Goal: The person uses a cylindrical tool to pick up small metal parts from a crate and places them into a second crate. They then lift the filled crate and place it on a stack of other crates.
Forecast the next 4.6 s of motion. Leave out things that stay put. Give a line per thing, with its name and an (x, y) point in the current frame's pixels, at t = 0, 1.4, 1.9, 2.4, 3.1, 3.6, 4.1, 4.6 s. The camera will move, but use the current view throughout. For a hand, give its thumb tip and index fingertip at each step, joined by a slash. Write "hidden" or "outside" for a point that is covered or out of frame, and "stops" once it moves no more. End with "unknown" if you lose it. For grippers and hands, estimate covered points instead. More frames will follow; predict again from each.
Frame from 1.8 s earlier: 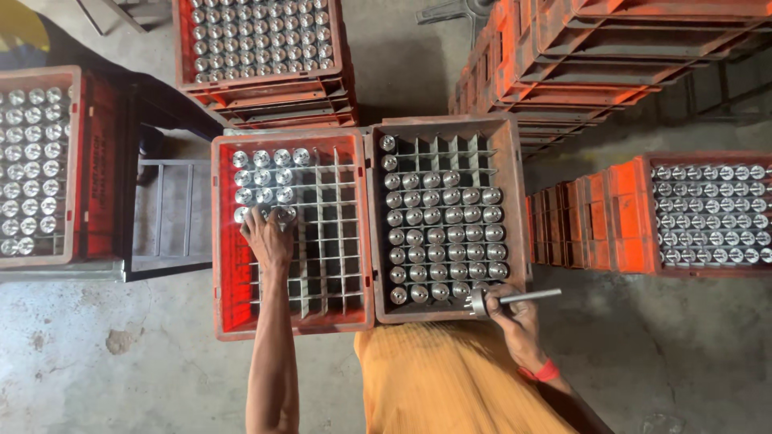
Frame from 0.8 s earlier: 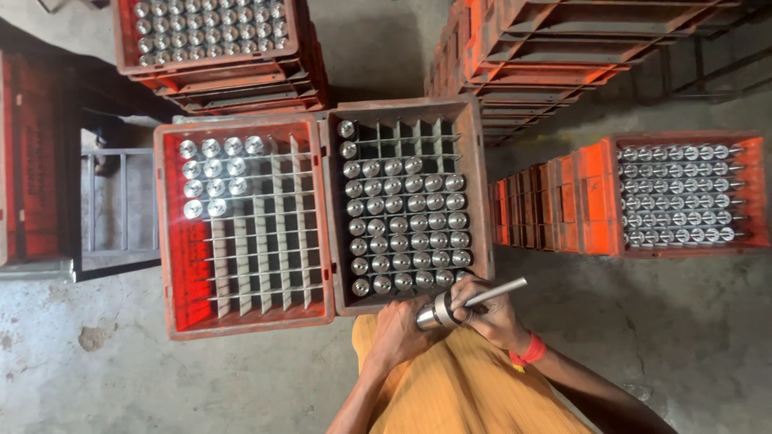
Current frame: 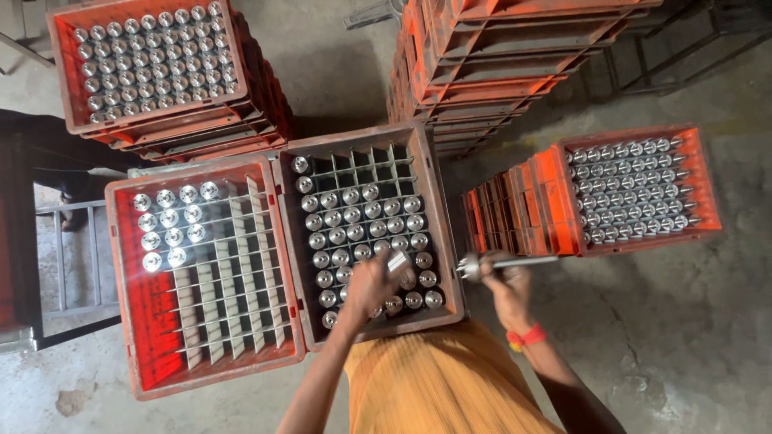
pronged steel gauge tool with rod handle: (497, 264) (440, 299) (442, 309) (462, 311) (477, 327) (555, 291) (513, 309) (492, 301)
shiny cylindrical metal part: (396, 263) (388, 187) stops
shiny cylindrical metal part: (176, 257) (238, 306) (396, 334) (415, 327) (436, 328) (387, 261) (409, 183) (409, 183)
left hand: (409, 267)/(394, 250) (285, 296)/(268, 291) (416, 344)/(398, 332) (418, 335)/(413, 318) (440, 345)/(435, 315) (392, 266)/(378, 256) (373, 218)/(378, 205) (185, 259)/(162, 243)
right hand: (481, 265)/(483, 264) (425, 306)/(426, 304) (427, 321)/(430, 317) (447, 320)/(450, 318) (460, 332)/(464, 330) (535, 294)/(543, 289) (496, 309)/(499, 309) (476, 304)/(479, 302)

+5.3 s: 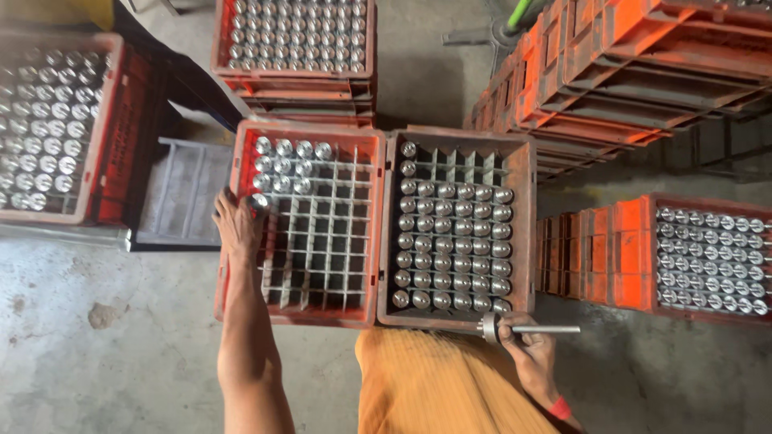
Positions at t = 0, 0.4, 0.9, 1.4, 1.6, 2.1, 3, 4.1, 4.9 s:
pronged steel gauge tool with rod handle: (516, 328) (524, 330) (497, 322) (507, 338) (511, 321) (592, 312) (512, 315) (509, 320) (563, 311)
shiny cylindrical metal part: (258, 203) (280, 256) (463, 328) (477, 333) (487, 325) (423, 178) (433, 172) stops
shiny cylindrical metal part: (302, 186) (302, 186) (302, 186) (302, 186) (302, 186) (302, 186) (304, 185) (464, 324) (441, 247)
left hand: (273, 203)/(252, 190) (288, 265)/(266, 241) (469, 343)/(457, 327) (482, 355)/(468, 328) (491, 349)/(473, 311) (410, 192)/(407, 162) (315, 183)/(297, 171) (477, 344)/(459, 324) (435, 249)/(427, 238)
right hand: (500, 328)/(501, 326) (508, 330)/(510, 326) (479, 328)/(481, 326) (486, 345)/(490, 341) (495, 328)/(498, 326) (574, 307)/(578, 303) (497, 316)/(498, 316) (486, 328)/(490, 326) (543, 309)/(547, 307)

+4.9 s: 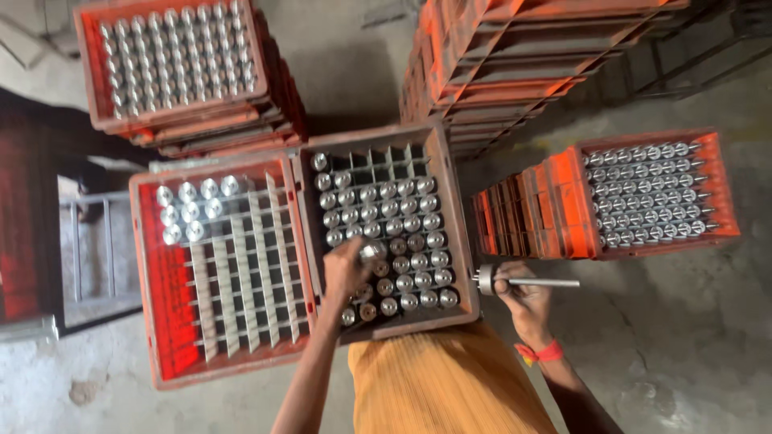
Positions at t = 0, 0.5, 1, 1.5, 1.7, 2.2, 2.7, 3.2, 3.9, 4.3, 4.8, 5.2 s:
pronged steel gauge tool with rod handle: (514, 281) (489, 300) (472, 316) (449, 316) (440, 315) (461, 322) (467, 328) (517, 283) (481, 300) (473, 306) (465, 312) (442, 308)
shiny cylindrical metal part: (372, 253) (339, 160) stops
shiny cylindrical metal part: (194, 230) (194, 230) (199, 229) (255, 303) (369, 321) (416, 344) (423, 340) (391, 302) (363, 176) stops
shiny cylindrical metal part: (172, 234) (172, 234) (172, 234) (172, 234) (172, 234) (172, 234) (172, 234) (172, 234) (172, 234) (183, 230) (155, 287) (386, 340)
left hand: (381, 249)/(370, 240) (351, 208)/(352, 188) (222, 216)/(195, 207) (284, 295)/(274, 288) (391, 325)/(385, 318) (437, 355)/(429, 340) (436, 358)/(427, 333) (402, 319)/(383, 289) (309, 203)/(300, 186) (213, 232)/(165, 219) (196, 280)/(168, 277) (416, 338)/(409, 329)
right hand: (495, 283)/(499, 280) (472, 302)/(476, 299) (458, 319)/(459, 316) (432, 325)/(435, 321) (426, 324)/(430, 321) (446, 337)/(450, 331) (450, 342)/(455, 337) (509, 292)/(509, 283) (466, 306)/(468, 304) (459, 310)/(461, 308) (451, 319)/(453, 317) (430, 324)/(434, 319)

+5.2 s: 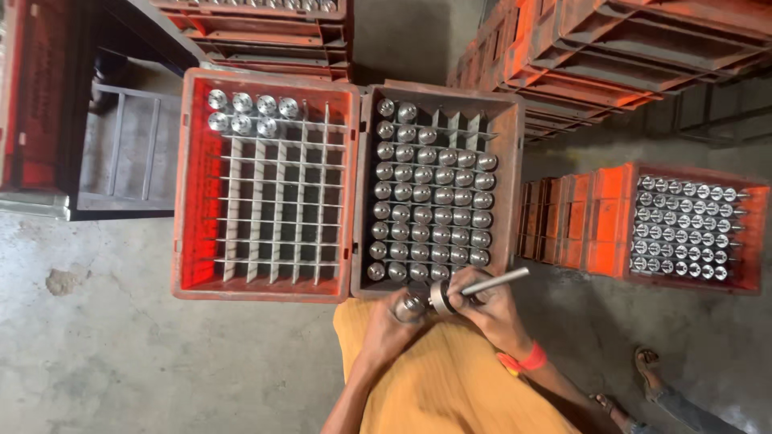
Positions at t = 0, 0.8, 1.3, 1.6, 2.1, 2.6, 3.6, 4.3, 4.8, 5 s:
pronged steel gauge tool with rod handle: (467, 289) (497, 309) (544, 291) (548, 293) (516, 306) (499, 316) (488, 321) (549, 295) (525, 308) (516, 308)
shiny cylindrical metal part: (410, 306) (460, 315) (431, 257) (426, 125) (437, 117) stops
shiny cylindrical metal part: (288, 107) (288, 107) (288, 107) (288, 107) (288, 107) (300, 109) (455, 316) (449, 146) (456, 140) (456, 140)
left hand: (429, 312)/(423, 302) (466, 329)/(455, 309) (436, 266)/(423, 243) (409, 140)/(408, 105) (309, 141)/(286, 113) (309, 125)/(283, 103) (458, 333)/(451, 312) (425, 153)/(431, 121) (310, 157)/(305, 134) (274, 144)/(249, 116)
right hand: (452, 302)/(456, 298) (478, 320)/(482, 316) (523, 295)/(528, 294) (528, 292)/(532, 291) (497, 305)/(499, 306) (484, 317)/(487, 316) (468, 331)/(475, 324) (533, 294)/(536, 293) (507, 307)/(510, 305) (498, 307)/(501, 306)

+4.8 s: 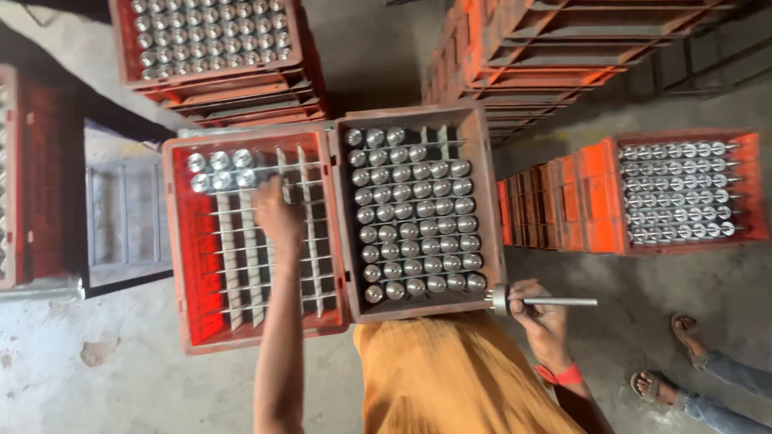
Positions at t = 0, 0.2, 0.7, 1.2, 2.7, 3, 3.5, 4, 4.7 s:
pronged steel gauge tool with rod handle: (528, 301) (519, 303) (509, 318) (480, 301) (531, 328) (538, 333) (539, 334) (527, 295) (558, 304)
shiny cylindrical metal part: (246, 178) (247, 178) (235, 221) (431, 324) (478, 320) (481, 325) (485, 326) (489, 315) (417, 136)
left hand: (294, 194)/(284, 173) (259, 188)/(231, 168) (258, 231)/(234, 217) (450, 334)/(435, 321) (482, 335)/(491, 304) (480, 340)/(486, 309) (487, 339)/(488, 316) (491, 336)/(481, 312) (400, 161)/(395, 135)
right hand: (510, 303)/(513, 301) (501, 305)/(504, 304) (490, 322)/(494, 319) (464, 317)/(468, 308) (520, 358)/(511, 270) (517, 366)/(517, 272) (520, 351)/(479, 297) (525, 294)/(502, 291) (571, 281)/(550, 284)

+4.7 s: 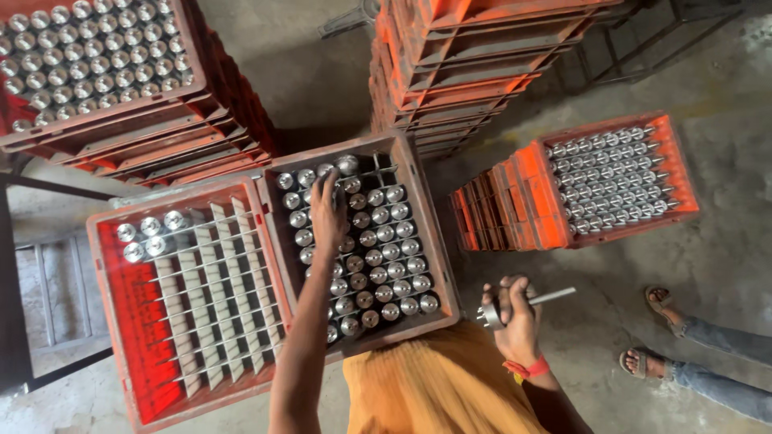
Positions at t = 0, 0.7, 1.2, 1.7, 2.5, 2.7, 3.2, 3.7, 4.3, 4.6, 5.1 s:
pronged steel gauge tool with rod handle: (516, 305) (487, 321) (473, 325) (433, 302) (449, 304) (472, 301) (514, 289) (493, 315) (454, 324) (459, 324) (445, 320)
shiny cylindrical metal part: (174, 221) (185, 216) (208, 274) (380, 334) (420, 326) (431, 326) (371, 181) stops
shiny cylindrical metal part: (156, 246) (156, 246) (156, 246) (156, 246) (156, 246) (156, 246) (156, 246) (156, 246) (163, 241) (155, 308) (393, 352)
left hand: (345, 189)/(334, 165) (214, 220)/(177, 204) (237, 276)/(242, 271) (401, 335)/(394, 320) (432, 341)/(432, 318) (441, 348)/(438, 325) (373, 187)/(365, 157) (228, 252)/(170, 232) (198, 229)/(168, 217) (217, 292)/(189, 280) (423, 359)/(411, 341)
right hand: (524, 281)/(506, 286) (505, 323)/(465, 312) (453, 350)/(451, 315) (419, 335)/(415, 301) (480, 337)/(454, 266) (458, 331)/(435, 296) (503, 300)/(481, 267) (533, 314)/(481, 297) (456, 339)/(434, 310) (441, 350)/(437, 312) (428, 364)/(419, 311)

